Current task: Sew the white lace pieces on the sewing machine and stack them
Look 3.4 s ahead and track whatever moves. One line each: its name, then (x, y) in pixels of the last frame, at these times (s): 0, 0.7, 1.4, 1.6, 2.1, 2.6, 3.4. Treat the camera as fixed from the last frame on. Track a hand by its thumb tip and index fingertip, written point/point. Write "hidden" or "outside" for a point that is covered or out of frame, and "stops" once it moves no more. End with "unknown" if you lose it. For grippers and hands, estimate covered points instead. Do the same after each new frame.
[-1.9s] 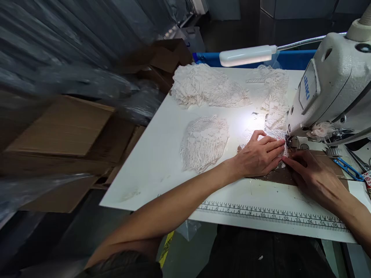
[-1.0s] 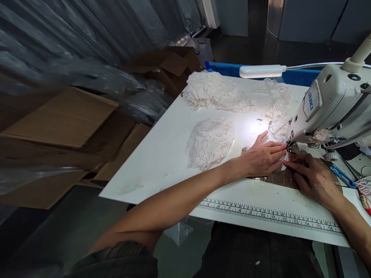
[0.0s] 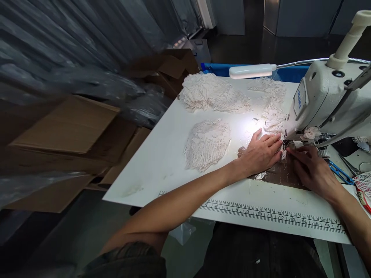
left hand: (282, 151)/(283, 144) (283, 153)/(283, 154) (283, 155)/(278, 156) (282, 156)/(280, 157) (281, 156)/(279, 158) (279, 157)/(278, 158) (278, 157)/(281, 150)
right hand: (296, 161)/(287, 150) (302, 159)/(296, 163) (302, 159)/(293, 156) (298, 156)/(288, 152) (294, 161)/(283, 153) (293, 164)/(282, 156) (295, 161)/(286, 154)

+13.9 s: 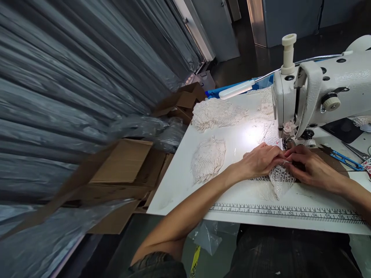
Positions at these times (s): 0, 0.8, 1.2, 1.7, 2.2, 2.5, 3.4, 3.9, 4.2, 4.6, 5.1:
white lace piece: (279, 171) (264, 160) (268, 159) (267, 161) (270, 164) (269, 159) (269, 164) (269, 163) (267, 164) (268, 161) (268, 161)
left hand: (282, 159)/(282, 158) (279, 146)/(276, 143) (271, 167)/(268, 168) (276, 170)/(274, 171) (281, 176)/(279, 176) (277, 171)/(277, 170) (278, 167)/(277, 161) (278, 168)/(276, 154) (274, 175)/(272, 169) (273, 162)/(272, 164) (278, 172)/(278, 170)
right hand: (285, 167)/(280, 162) (276, 166)/(279, 162) (288, 156)/(280, 149) (293, 152)/(285, 146) (288, 160)/(281, 154) (299, 155)/(289, 149) (292, 166)/(279, 161) (288, 167)/(279, 162) (289, 166)/(278, 162) (298, 160)/(284, 159) (294, 172)/(282, 173)

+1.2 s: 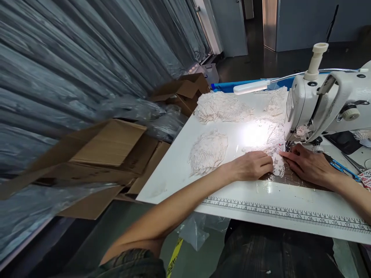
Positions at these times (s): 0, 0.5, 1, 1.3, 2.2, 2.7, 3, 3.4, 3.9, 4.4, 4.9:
left hand: (273, 168)/(270, 169) (278, 171)/(275, 172) (282, 178)/(279, 178) (278, 173)/(277, 172) (280, 169)/(279, 163) (280, 170)/(278, 156) (276, 176)/(274, 170) (277, 163)/(275, 165) (280, 173)/(279, 172) (280, 169)/(279, 170) (280, 172)/(281, 173)
right hand: (290, 159)/(282, 152) (296, 156)/(288, 149) (290, 164)/(282, 156) (302, 159)/(291, 152) (293, 170)/(281, 163) (290, 170)/(280, 164) (291, 169)/(280, 164) (300, 165)/(287, 162) (295, 176)/(283, 175) (294, 177)/(283, 176) (296, 172)/(283, 169)

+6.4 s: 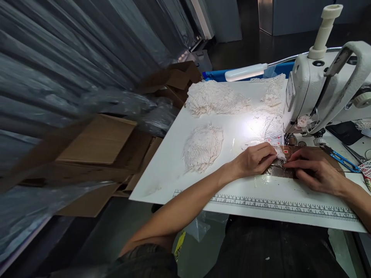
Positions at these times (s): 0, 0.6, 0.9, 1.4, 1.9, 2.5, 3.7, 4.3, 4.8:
white lace piece: (272, 158) (271, 155) (271, 156) (271, 161) (271, 160) (270, 160) (271, 158) (271, 157) (270, 150)
left hand: (276, 157)/(277, 159) (279, 163)/(280, 163) (279, 164)/(278, 164) (280, 160)/(277, 151) (280, 161)/(278, 152) (276, 148)/(273, 145) (279, 162)/(278, 152) (280, 160)/(280, 151) (281, 150)/(281, 144)
right hand: (296, 167)/(282, 167) (294, 172)/(279, 171) (295, 171)/(279, 169) (295, 167)/(281, 163) (294, 166)/(281, 162) (295, 165)/(281, 162) (295, 165)/(280, 162) (295, 165)/(281, 162) (294, 161)/(282, 155)

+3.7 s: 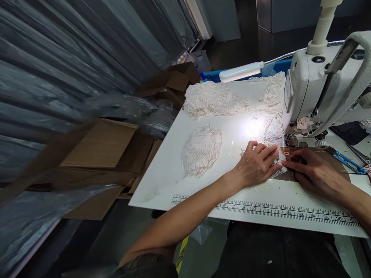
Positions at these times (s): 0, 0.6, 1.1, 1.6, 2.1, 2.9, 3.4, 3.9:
white lace piece: (271, 161) (271, 159) (270, 152) stops
left hand: (280, 165)/(279, 154) (280, 162)/(280, 152) (282, 152)/(281, 145) stops
right hand: (296, 167)/(280, 164) (297, 167)/(282, 164) (295, 163)/(282, 157) (296, 161)/(286, 155) unknown

